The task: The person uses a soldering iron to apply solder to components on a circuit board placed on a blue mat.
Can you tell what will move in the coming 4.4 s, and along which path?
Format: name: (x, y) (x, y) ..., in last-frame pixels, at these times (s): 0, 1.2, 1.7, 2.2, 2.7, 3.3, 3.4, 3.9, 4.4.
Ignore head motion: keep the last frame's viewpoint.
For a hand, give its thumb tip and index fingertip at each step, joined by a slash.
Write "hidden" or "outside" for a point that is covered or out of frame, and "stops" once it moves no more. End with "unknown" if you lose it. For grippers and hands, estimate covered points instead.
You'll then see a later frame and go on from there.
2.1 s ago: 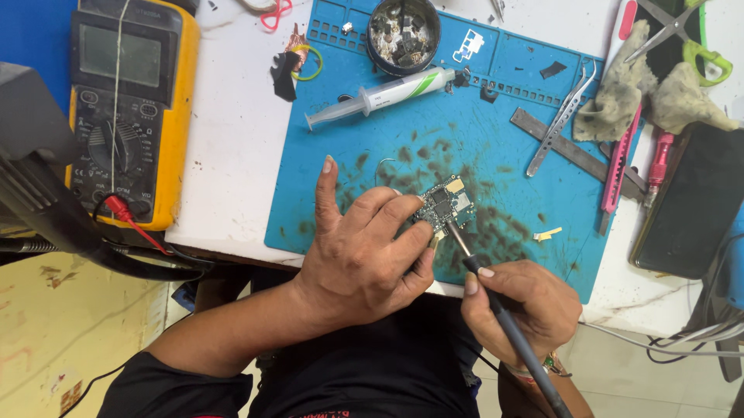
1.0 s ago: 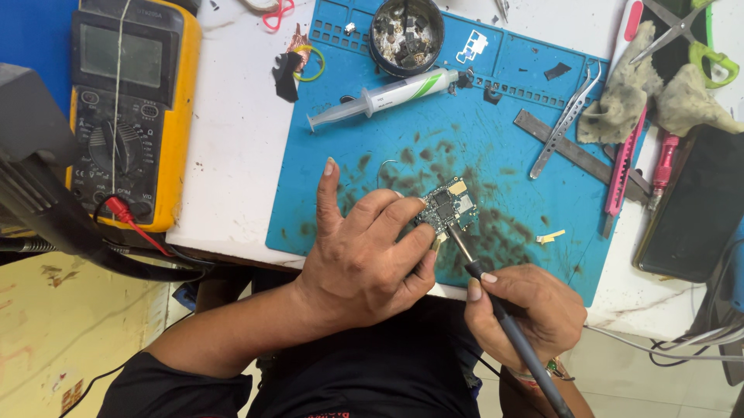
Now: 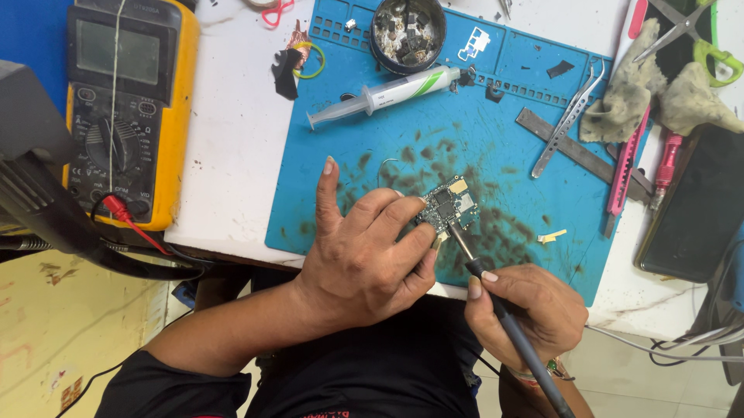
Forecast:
soldering iron: (507, 323) (505, 322) (506, 321) (504, 321) (518, 324) (585, 290) (589, 292) (589, 292) (579, 294)
small circuit board: (446, 209) (445, 208) (446, 208) (445, 209) (444, 209) (438, 230) (442, 226) (435, 238) (438, 239)
left hand: (435, 254)/(426, 227) (435, 252)/(425, 226) (435, 253)/(424, 229) (435, 251)/(424, 227) (432, 255)/(426, 224) (407, 270)/(437, 217) (409, 265)/(433, 214) (438, 264)/(448, 205) (444, 265)/(436, 199)
right hand: (477, 276)/(493, 275) (476, 275)/(491, 276) (478, 274)/(493, 275) (475, 276)/(491, 274) (489, 278)/(503, 274) (605, 294)/(588, 285) (609, 294)/(592, 285) (606, 294)/(593, 287) (585, 287)/(578, 278)

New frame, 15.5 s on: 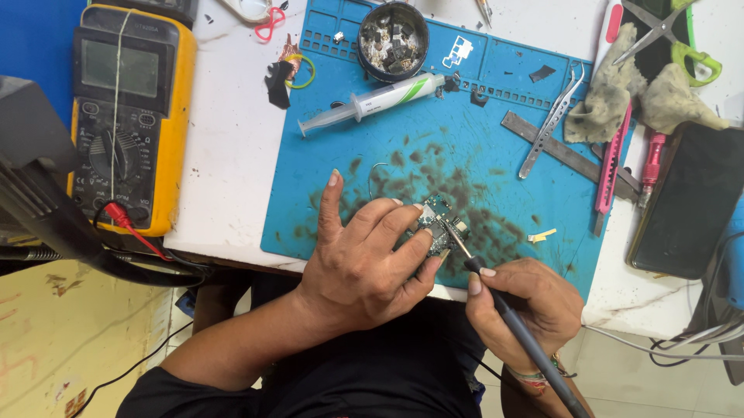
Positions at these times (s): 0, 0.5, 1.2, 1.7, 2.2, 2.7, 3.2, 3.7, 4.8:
left hand: (438, 260)/(424, 232) (438, 263)/(429, 227) (432, 257)/(434, 196) (430, 267)/(437, 204) stops

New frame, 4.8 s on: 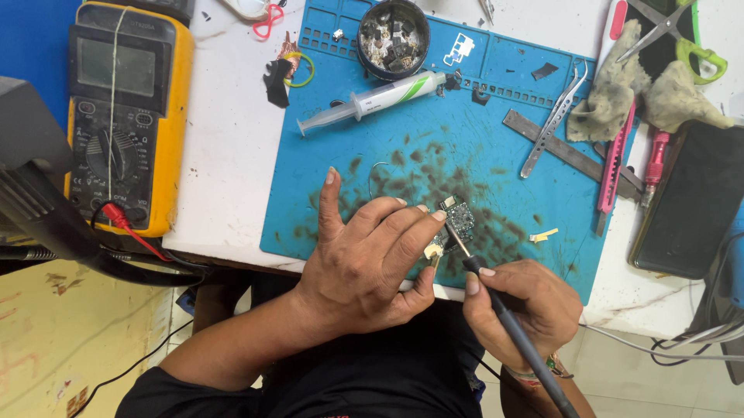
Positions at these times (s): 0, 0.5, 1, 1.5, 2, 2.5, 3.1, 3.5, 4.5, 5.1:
soldering iron: (507, 320) (509, 321) (510, 321) (510, 321) (516, 320) (518, 316) (517, 316) (534, 320) (545, 324) (539, 322)
small circuit board: (446, 226) (446, 227) (445, 227) (446, 225) (447, 223) (445, 221) (445, 221) (442, 224) (435, 215) (435, 215)
left hand: (432, 266)/(437, 207) (431, 267)/(437, 208) (431, 267)/(437, 208) (431, 266)/(437, 207) (417, 255)/(436, 204) (423, 254)/(425, 222) (423, 253)/(423, 223) (435, 257)/(415, 201) (419, 258)/(425, 226) (421, 252)/(423, 221)
right hand: (475, 276)/(489, 271) (476, 276)/(490, 271) (477, 276)/(491, 270) (477, 274)/(490, 269) (482, 274)/(497, 269) (478, 267)/(492, 259) (477, 268)/(489, 261) (502, 274)/(518, 268) (491, 274)/(504, 267) (482, 273)/(495, 262)

